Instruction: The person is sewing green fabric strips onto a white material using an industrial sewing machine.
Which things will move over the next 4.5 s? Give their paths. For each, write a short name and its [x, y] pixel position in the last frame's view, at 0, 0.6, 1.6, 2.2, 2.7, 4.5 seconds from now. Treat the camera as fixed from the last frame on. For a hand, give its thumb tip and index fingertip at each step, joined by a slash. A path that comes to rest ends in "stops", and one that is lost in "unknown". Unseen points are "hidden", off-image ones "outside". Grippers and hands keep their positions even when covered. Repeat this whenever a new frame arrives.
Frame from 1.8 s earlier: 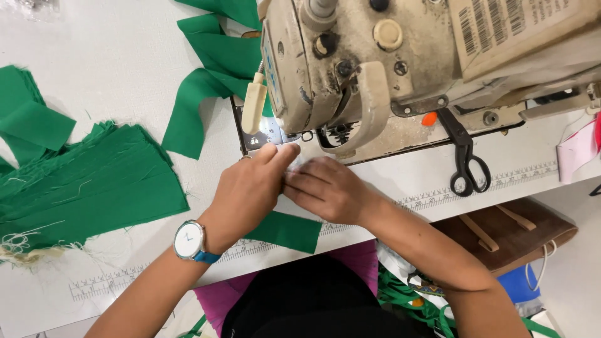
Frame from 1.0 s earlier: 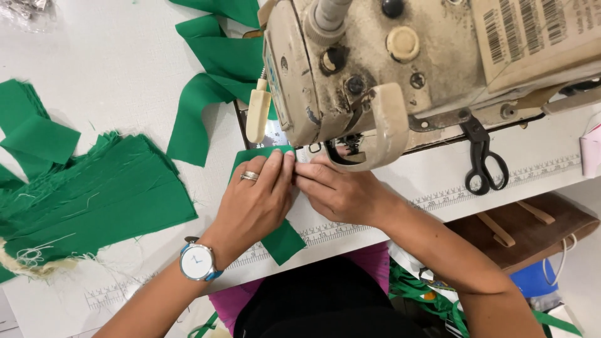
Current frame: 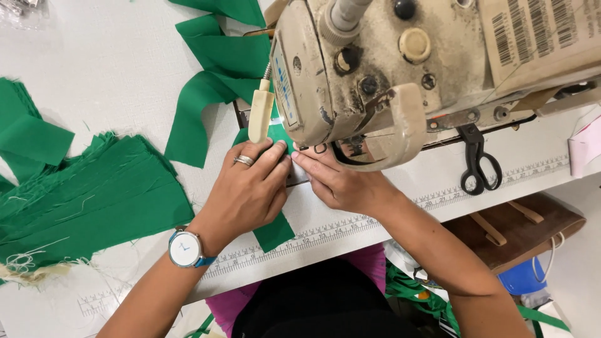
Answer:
green fabric strip: [261, 188] [256, 177] [159, 93] stops
left hand: [286, 179]/[293, 158] [277, 164]/[283, 140] [158, 193]/[152, 185] [166, 207]/[157, 194] [166, 212]/[160, 204] [318, 206]/[319, 195]
right hand: [312, 171]/[291, 155] [309, 167]/[289, 144] [316, 172]/[302, 150] [238, 182]/[238, 166] [235, 215]/[228, 200] outside

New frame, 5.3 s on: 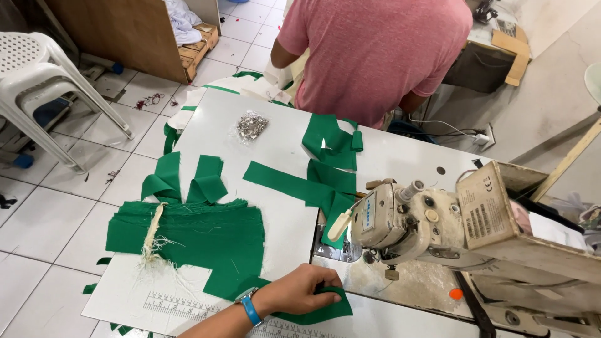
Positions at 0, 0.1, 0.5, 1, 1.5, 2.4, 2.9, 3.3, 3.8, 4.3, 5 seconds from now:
green fabric strip: [282, 299] [282, 299] [281, 297] [276, 296] [283, 285] [294, 289] [298, 288] [299, 287] [296, 279] [296, 291] [281, 281]
left hand: [339, 299]/[340, 294] [339, 299]/[340, 294] [340, 297]/[340, 293] [317, 271]/[315, 269] [310, 267]/[304, 266] [331, 269]/[337, 269] [336, 267]/[341, 263] [336, 271]/[344, 265] [331, 267]/[341, 266] [330, 272]/[335, 271] [340, 269]/[345, 270]

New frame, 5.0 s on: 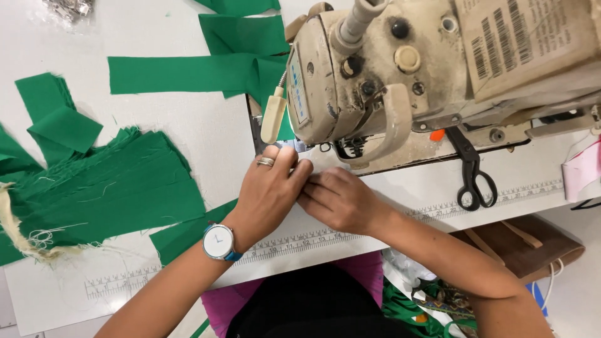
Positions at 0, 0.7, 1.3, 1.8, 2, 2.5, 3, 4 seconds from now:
green fabric strip: [225, 218] [227, 190] [227, 191] [228, 186] [228, 183] [226, 175] [222, 167] [198, 103]
left hand: [296, 168]/[302, 168] [302, 174]/[302, 145] [315, 185]/[295, 143] [305, 181]/[299, 150] [296, 180]/[297, 155] [284, 174]/[293, 152] [282, 159]/[286, 135] [176, 197]/[174, 191]
right hand: [303, 199]/[297, 196] [316, 175]/[302, 167] [319, 178]/[295, 161] [320, 177]/[296, 160] [319, 177]/[296, 162] [316, 173]/[297, 152] [315, 175]/[300, 156] [325, 170]/[316, 156]

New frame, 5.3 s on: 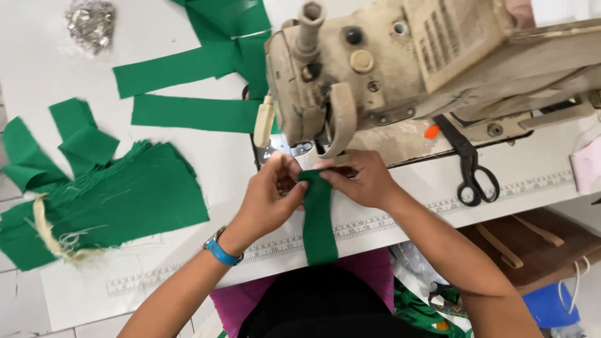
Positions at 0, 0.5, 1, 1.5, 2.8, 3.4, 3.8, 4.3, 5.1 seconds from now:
green fabric strip: [318, 216] [315, 217] [310, 216] [311, 216] [299, 219] [243, 214] [228, 191] [226, 190] [232, 174]
left hand: [305, 185]/[300, 174] [300, 182]/[304, 177] [296, 176]/[299, 167] [289, 175]/[298, 169] [288, 168]/[295, 161] [312, 188]/[297, 155] [298, 177]/[293, 152] [292, 177]/[291, 145] [282, 173]/[289, 157]
right hand: [322, 173]/[317, 163] [317, 175]/[307, 163] [314, 172]/[307, 161] [321, 171]/[315, 166] [303, 172]/[297, 174] [311, 190]/[304, 183] [306, 187]/[294, 167] [305, 183]/[291, 163] [310, 178]/[295, 159]

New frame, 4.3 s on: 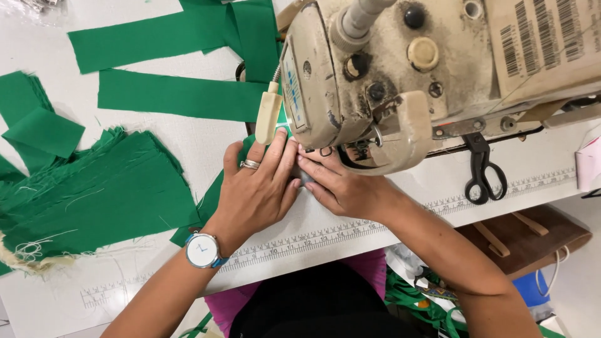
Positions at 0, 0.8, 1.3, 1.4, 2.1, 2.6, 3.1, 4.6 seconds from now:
green fabric strip: [218, 190] [224, 171] [230, 151] [224, 146] [203, 82] stops
left hand: [295, 177]/[294, 140] [283, 172]/[291, 154] [273, 156]/[283, 134] [269, 149]/[279, 131] [171, 168]/[168, 163] [166, 194]/[168, 192] [175, 216]/[173, 208] [303, 177]/[305, 156]
right hand: [308, 183]/[293, 159] [313, 176]/[298, 154] [311, 168]/[298, 146] [314, 168]/[303, 148] [343, 153]/[335, 140] [339, 160]/[329, 145] [336, 165]/[325, 160] [321, 171]/[316, 164]

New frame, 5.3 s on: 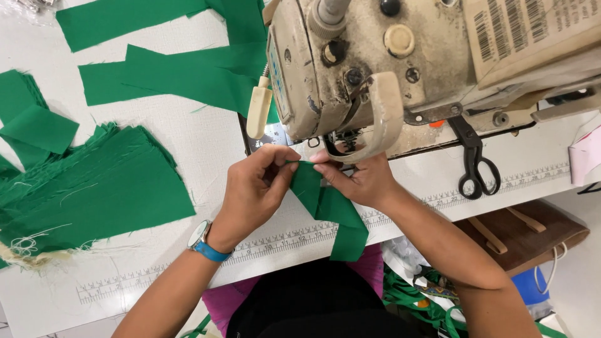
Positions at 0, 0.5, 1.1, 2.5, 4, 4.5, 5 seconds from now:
green fabric strip: [331, 207] [331, 208] [314, 233] [258, 204] [255, 175] [238, 85] [238, 85]
left hand: [292, 165]/[297, 156] [294, 173]/[300, 168] [271, 195]/[276, 175] [294, 167]/[294, 138] [274, 151]/[279, 126] [215, 135]/[223, 110] [164, 191]/[165, 187]
right hand: [313, 167]/[311, 160] [324, 168]/[316, 172] [298, 212]/[288, 212] [310, 171]/[295, 163] [303, 153]/[291, 141] [321, 154]/[310, 135] [317, 159]/[308, 148]

